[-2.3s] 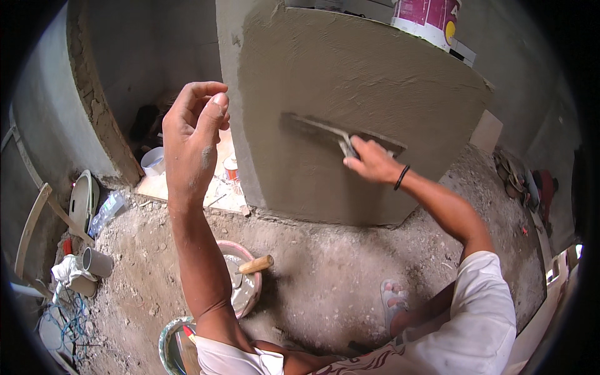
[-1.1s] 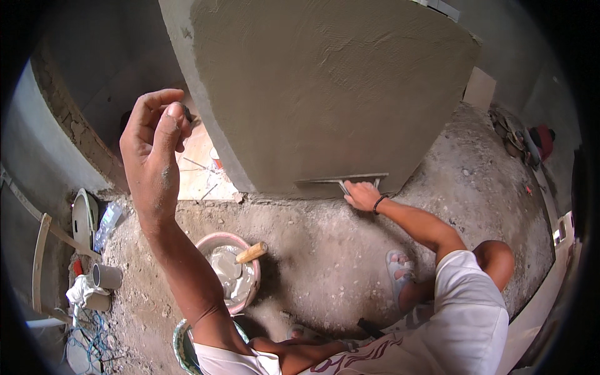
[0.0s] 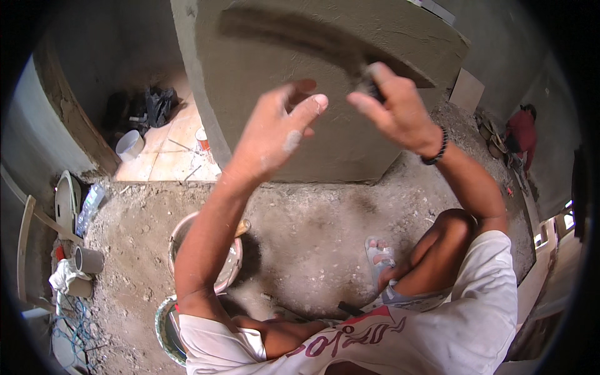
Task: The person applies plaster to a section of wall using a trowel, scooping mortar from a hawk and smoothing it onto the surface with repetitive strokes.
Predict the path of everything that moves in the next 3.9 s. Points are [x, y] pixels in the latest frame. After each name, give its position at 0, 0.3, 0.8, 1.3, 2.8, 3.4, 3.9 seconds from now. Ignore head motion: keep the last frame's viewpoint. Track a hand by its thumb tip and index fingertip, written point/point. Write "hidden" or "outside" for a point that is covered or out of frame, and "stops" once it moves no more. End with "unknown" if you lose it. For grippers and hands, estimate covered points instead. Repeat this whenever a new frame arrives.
long steel finishing trowel with black handle: [333, 52] [295, 122] [237, 115] [205, 91] [188, 162] [168, 183] [151, 220]
left hand: [318, 93]/[313, 97] [296, 121]/[308, 124] [222, 121]/[238, 115] [177, 98]/[193, 91] [180, 183]/[181, 173] [165, 192]/[163, 188] [134, 252]/[138, 232]
right hand: [354, 102]/[372, 89] [312, 150]/[317, 138] [304, 231]/[286, 219] [320, 255]/[314, 254] [306, 264]/[290, 265] [306, 261]/[296, 261] [298, 262]/[290, 261]

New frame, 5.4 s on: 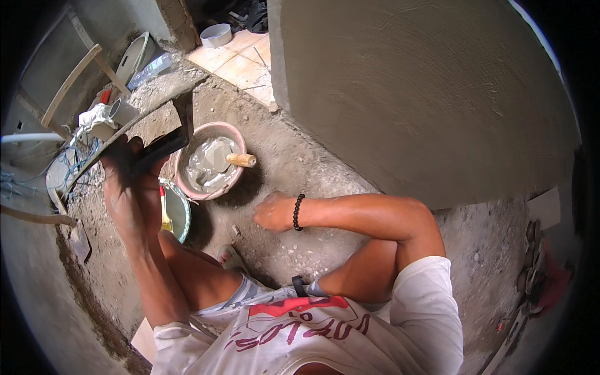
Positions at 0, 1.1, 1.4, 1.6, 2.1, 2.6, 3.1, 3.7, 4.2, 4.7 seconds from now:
long steel finishing trowel with black handle: [142, 131] [160, 105] [171, 97] [179, 93] [186, 92] [116, 115] [83, 216] [115, 237] [123, 208] [137, 195]
small scooping trowel with wooden handle: [230, 158] [230, 158] [230, 158] [230, 158] [230, 158] [230, 158] [228, 160] [226, 132] [235, 140] [239, 146]
left hand: [103, 163]/[119, 133] [122, 131]/[136, 111] [135, 117]/[156, 103] [143, 111]/[166, 100] [155, 104]/[179, 102] [89, 147]/[101, 128] [69, 242]/[70, 226] [103, 251]/[105, 236] [111, 216]/[119, 205] [130, 207]/[142, 188]
right hand: [273, 222]/[271, 220] [267, 211]/[264, 205] [267, 208]/[265, 202] [269, 206]/[266, 200] [270, 207]/[268, 202] [276, 210]/[277, 209] [240, 159]/[238, 150] [227, 124]/[232, 121] [228, 135]/[231, 129] [241, 143]/[249, 142]

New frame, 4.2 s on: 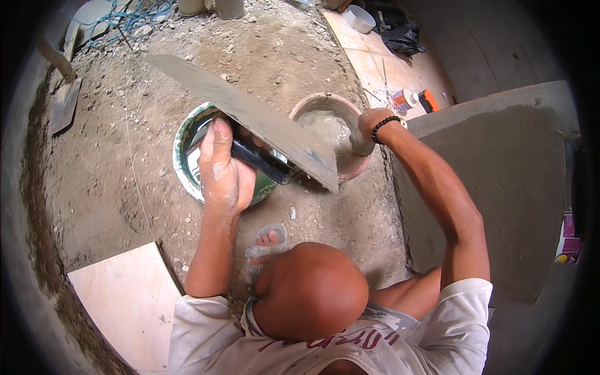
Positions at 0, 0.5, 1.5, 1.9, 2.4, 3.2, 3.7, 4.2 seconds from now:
long steel finishing trowel with black handle: [248, 122] [300, 128] [316, 157] [302, 151] [314, 151] [335, 141] [327, 145] [312, 142]
small scooping trowel with wooden handle: [364, 139] [361, 146] [349, 156] [347, 154] [357, 162] [397, 146] [401, 143] [348, 145]
left hand: [217, 118]/[234, 109] [291, 140]/[300, 122] [306, 161]/[307, 154] [287, 149]/[298, 140] [301, 146]/[308, 133] [324, 135]/[335, 120] [301, 135]/[305, 118] [287, 128]/[309, 113]
right hand: [369, 133]/[369, 128] [372, 148]/[376, 152] [360, 163]/[360, 161] [357, 168]/[356, 163] [364, 174]/[362, 168] [403, 179]/[408, 165] [410, 171]/[409, 158] [358, 155]/[355, 146]

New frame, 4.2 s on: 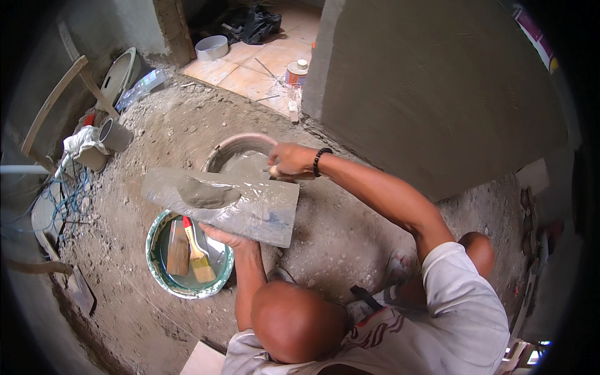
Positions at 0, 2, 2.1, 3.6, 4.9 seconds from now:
long steel finishing trowel with black handle: [223, 204] [351, 169] [352, 169] [412, 104] [381, 159]
left hand: [193, 216]/[204, 186] [349, 172]/[353, 169] [351, 171]/[355, 167] [397, 126]/[397, 124] [337, 195]/[339, 194]
right hand: [277, 171]/[272, 164] [373, 194]/[371, 191] [373, 193]/[371, 190] [412, 127]/[425, 125] [375, 173]/[384, 172]

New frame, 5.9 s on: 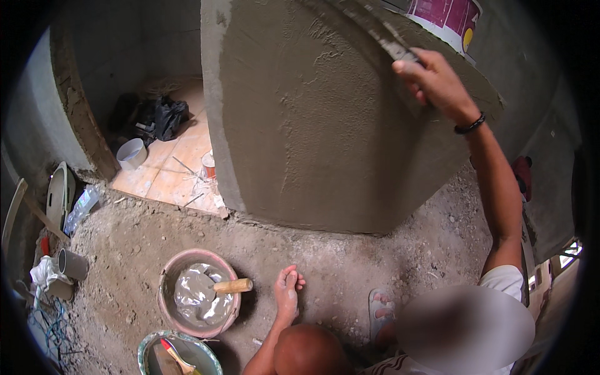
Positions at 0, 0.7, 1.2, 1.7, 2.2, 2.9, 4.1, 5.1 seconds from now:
long steel finishing trowel with black handle: [384, 45] [323, 230] [312, 210] [324, 69] [459, 66] [337, 227] [377, 158] [328, 168]
left hand: [293, 271]/[295, 268] [292, 283]/[294, 279] [291, 286]/[293, 282] [298, 283]/[300, 278] [295, 287]/[298, 282] [297, 289]/[298, 286] [312, 285]/[314, 280] [301, 294]/[302, 289]
right hand: [395, 64]/[406, 77] [318, 247]/[326, 240] [315, 227]/[323, 221] [338, 107]/[356, 114] [447, 83]/[453, 99] [337, 242]/[343, 237] [384, 198]/[402, 204] [331, 201]/[338, 197]

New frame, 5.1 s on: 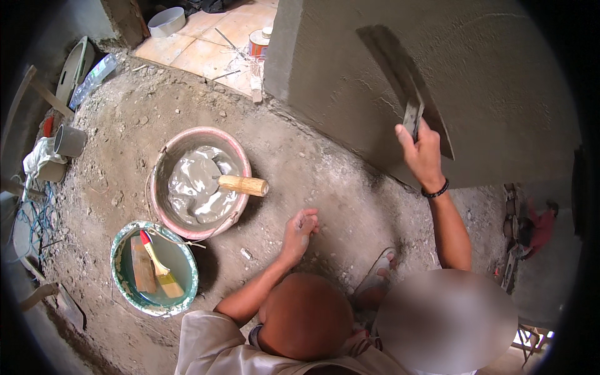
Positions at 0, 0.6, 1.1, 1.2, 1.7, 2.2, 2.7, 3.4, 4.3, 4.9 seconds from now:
long steel finishing trowel with black handle: [408, 94] [348, 140] [381, 138] [370, 160] [408, 123] [357, 150] [369, 113] [364, 147] [516, 64] [349, 143]
left hand: [315, 218]/[317, 212] [317, 221]/[320, 216] [322, 217]/[325, 213] [322, 219]/[325, 215] [322, 220]/[324, 216] [329, 218]/[332, 213] [314, 215]/[316, 211] [333, 224]/[335, 219] [327, 220]/[330, 215] [315, 215]/[318, 212]
right hand: [396, 130]/[403, 130] [343, 154]/[352, 151] [375, 164]/[383, 161] [363, 176]/[373, 174] [408, 152]/[417, 151] [349, 166]/[359, 162] [365, 136]/[376, 135] [356, 167]/[367, 162] [500, 88]/[498, 105] [344, 160]/[353, 158]

